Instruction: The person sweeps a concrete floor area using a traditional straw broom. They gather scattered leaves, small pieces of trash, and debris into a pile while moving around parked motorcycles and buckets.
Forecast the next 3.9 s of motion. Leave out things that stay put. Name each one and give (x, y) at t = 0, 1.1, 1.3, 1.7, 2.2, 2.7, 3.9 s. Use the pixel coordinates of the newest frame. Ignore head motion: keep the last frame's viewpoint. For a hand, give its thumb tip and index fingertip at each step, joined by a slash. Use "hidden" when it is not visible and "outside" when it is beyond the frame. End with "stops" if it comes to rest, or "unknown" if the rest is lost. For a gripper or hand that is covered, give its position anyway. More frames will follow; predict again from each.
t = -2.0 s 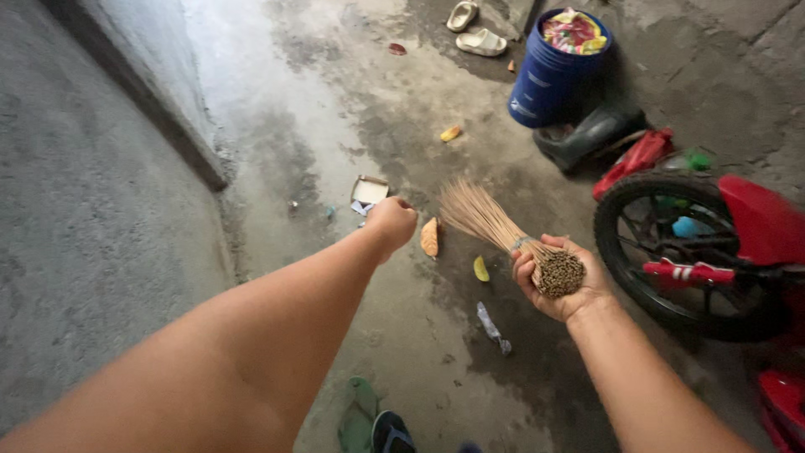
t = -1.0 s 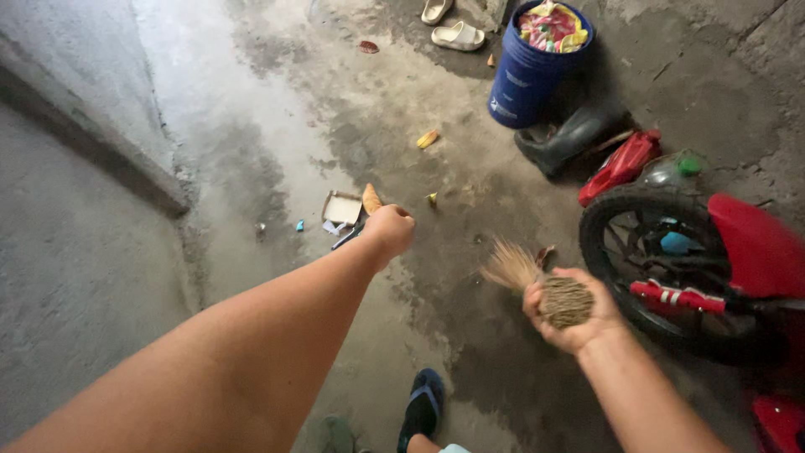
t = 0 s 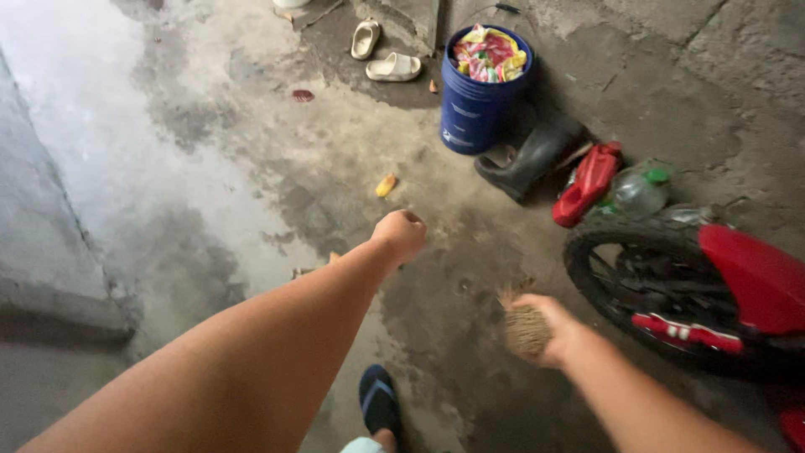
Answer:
straw broom: (525, 322) (394, 174) (394, 120) (395, 124) (342, 148) (365, 239) (282, 113)
large orange leaf: (335, 257) (335, 257) (335, 257) (335, 257) (335, 257) (335, 257) (206, 134)
yellow-orange leaf: (386, 185) (386, 185) (386, 185) (363, 128) (292, 172) stops
white paper scrap: (303, 313) (303, 313) (303, 313) (303, 313) (303, 313) (303, 313) (207, 166)
left hand: (415, 227)/(420, 228) (338, 127)/(337, 134) (332, 108)/(333, 114) (320, 101)/(319, 107) (258, 153)/(257, 158) (243, 263)/(242, 263) (244, 208)/(246, 211)
right hand: (516, 301)/(515, 312) (396, 162)/(393, 172) (417, 119)/(408, 135) (387, 116)/(391, 122) (380, 152)/(376, 157) (388, 180)/(385, 181) (314, 82)/(320, 79)

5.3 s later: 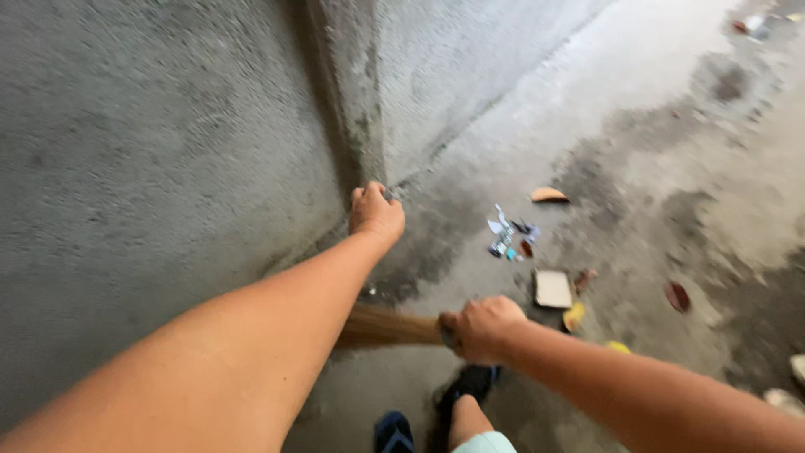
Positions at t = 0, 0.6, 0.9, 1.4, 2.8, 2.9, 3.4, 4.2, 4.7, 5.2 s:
straw broom: (402, 328) (623, 165) (582, 191) (693, 144) (685, 215) (681, 220) (781, 139) (720, 173) (771, 278) outside
yellow-orange leaf: (574, 316) (574, 316) (574, 316) (574, 316) (574, 316) (574, 316) (632, 141) (610, 142) stops
left hand: (392, 198)/(381, 188) (468, 141)/(459, 137) (524, 115)/(520, 115) (572, 79)/(570, 83) (653, 82)/(651, 92) (660, 83)/(658, 93) (753, 101)/(748, 111) (753, 130)/(743, 141) (775, 136)/(769, 146) outside
right hand: (460, 342)/(453, 327) (670, 181)/(677, 183) (668, 210)/(657, 202) (719, 177)/(738, 185) (710, 203)/(687, 208) (707, 214)/(693, 212) outside/(769, 156) (733, 173)/(717, 175) (784, 268)/(768, 271) outside

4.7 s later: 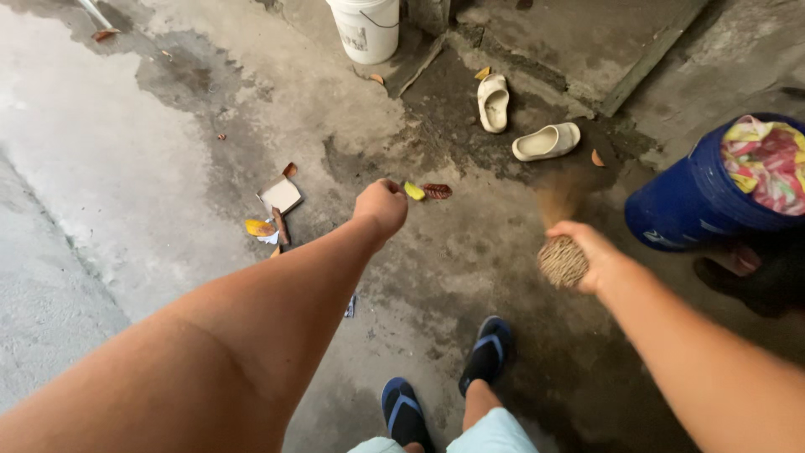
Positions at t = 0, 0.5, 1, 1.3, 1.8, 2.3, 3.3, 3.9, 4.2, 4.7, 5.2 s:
straw broom: (561, 245) (572, 187) (685, 146) (622, 177) (597, 176) (422, 130) (454, 17) (472, 5) (476, 2) outside outside
small yellow leaf: (483, 73) (483, 73) (483, 73) (483, 73) (483, 73) (483, 73) (483, 73) (483, 73) (408, 85) (283, 105) (245, 95)
left hand: (398, 196)/(400, 195) (488, 127)/(488, 131) (515, 121)/(512, 130) (516, 119)/(512, 125) (482, 94)/(486, 102) (375, 61)/(379, 69) (365, 6)/(369, 13) outside outside outside outside
right hand: (548, 230)/(548, 241) (626, 193)/(607, 215) (675, 136)/(673, 152) (626, 195)/(629, 210) (586, 171)/(585, 186) (431, 136)/(425, 155) (470, 40)/(477, 53) (505, 8)/(505, 27) (476, 18)/(480, 35) outside/(430, 6) outside

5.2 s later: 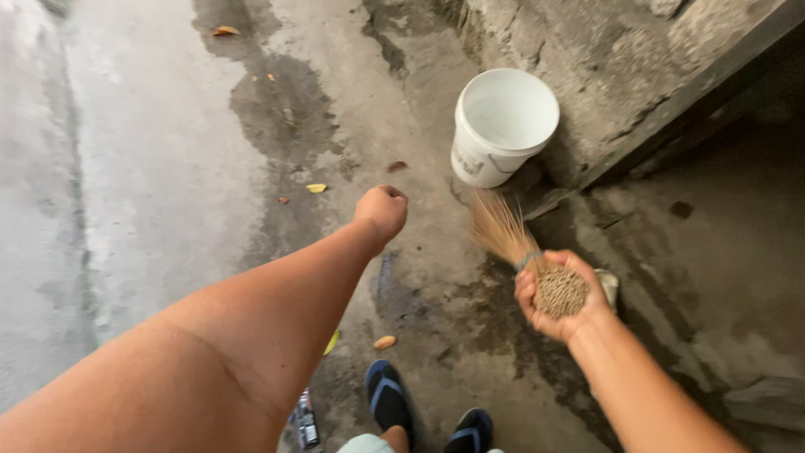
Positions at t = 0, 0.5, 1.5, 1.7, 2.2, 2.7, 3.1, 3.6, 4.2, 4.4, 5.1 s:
straw broom: (528, 258) (416, 192) (398, 445) (347, 351) (417, 390) (367, 211) (372, 354) (270, 240) (189, 401) (190, 241) (133, 223)
yellow-green leaf: (331, 342) (331, 342) (331, 342) (331, 342) (331, 342) (331, 342) (331, 342) (251, 190) (272, 129) stops
reddish-brown leaf: hidden (338, 301) (338, 301) (338, 301) (338, 301) (288, 229) (274, 214) stops
left hand: (399, 199)/(403, 200) (349, 186)/(354, 187) (247, 387)/(249, 374) (239, 427)/(241, 414) (258, 391)/(262, 381) (264, 394)/(263, 391) (256, 370)/(259, 360) (145, 357)/(150, 355) outside outside (20, 238)/(13, 250)
right hand: (549, 249)/(532, 263) (424, 166)/(415, 172) (381, 432)/(394, 443) (350, 301)/(353, 311) (423, 360)/(431, 384) (380, 209)/(389, 215) (373, 320)/(381, 348) (258, 242)/(272, 251) (176, 340)/(195, 347) (185, 193)/(199, 216) (130, 164)/(144, 176)

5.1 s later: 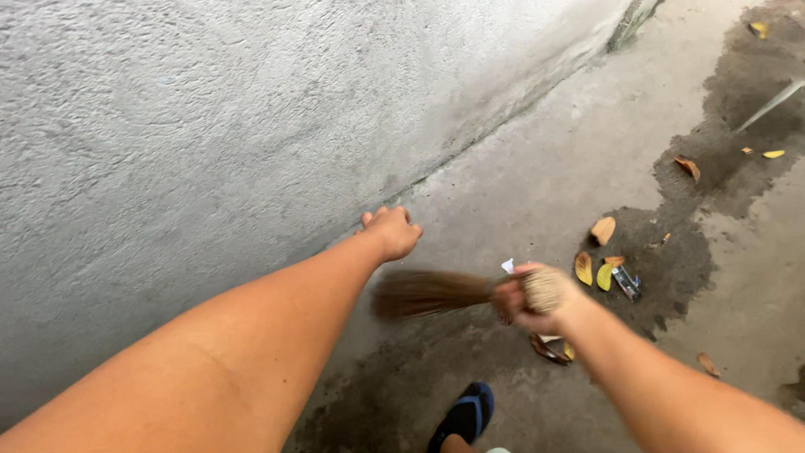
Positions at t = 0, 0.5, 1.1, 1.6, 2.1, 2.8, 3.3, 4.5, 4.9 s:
straw broom: (459, 292) (601, 296) (734, 249) (641, 216) (701, 149) (801, 126) outside (692, 217) outside
black wrapper: (625, 282) (625, 282) (676, 232) (639, 270) stops
reddish-brown leaf: (512, 312) (512, 312) (623, 210) (689, 213) stops
white paper scrap: (508, 266) (508, 266) (508, 266) (508, 266) (765, 126) hidden hidden hidden hidden
small yellow leaf: (575, 340) (575, 340) (575, 340) (575, 340) (575, 340) (575, 340) (575, 340) (575, 340) (689, 277)
left hand: (416, 231)/(405, 221) (506, 203)/(495, 198) (549, 196)/(542, 195) (581, 135)/(574, 137) (606, 97)/(598, 99) (709, 62)/(698, 68) (801, 76)/(788, 84) outside outside
right hand: (513, 269)/(507, 282) (621, 330)/(617, 342) (734, 272)/(729, 282) (709, 208)/(681, 226) (719, 160)/(698, 176) outside outside (714, 229)/(717, 222) outside

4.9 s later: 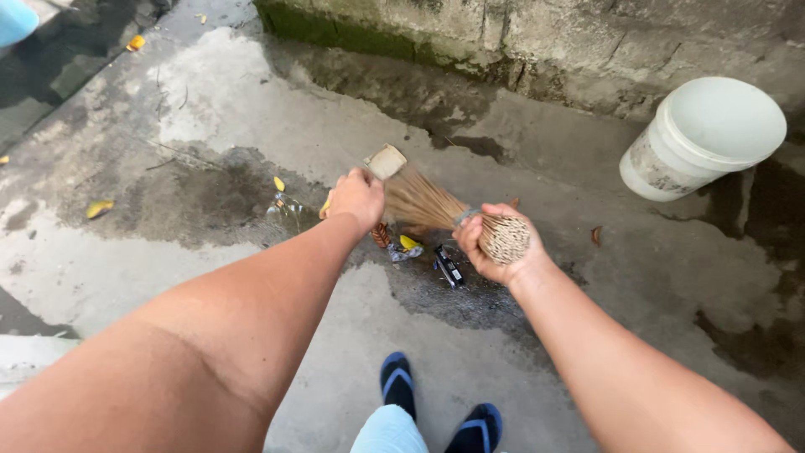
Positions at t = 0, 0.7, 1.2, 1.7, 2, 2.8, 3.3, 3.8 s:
straw broom: (450, 214) (375, 222) (424, 172) (630, 240) (597, 213) (515, 148) (368, 137) (407, 182)
small yellow leaf: (457, 231) (292, 113) stops
left hand: (376, 180)/(369, 178) (322, 139)/(322, 139) (336, 126)/(338, 129) (393, 134)/(392, 136) (414, 117)/(411, 121) (393, 92)/(393, 99) (371, 81)/(374, 88) (332, 84)/(338, 89)
right hand: (485, 209)/(467, 226) (386, 203)/(377, 203) (423, 182)/(426, 191) (627, 239)/(623, 248) (601, 208)/(605, 216) (504, 146)/(502, 153) (368, 136)/(370, 150) (417, 165)/(408, 167)

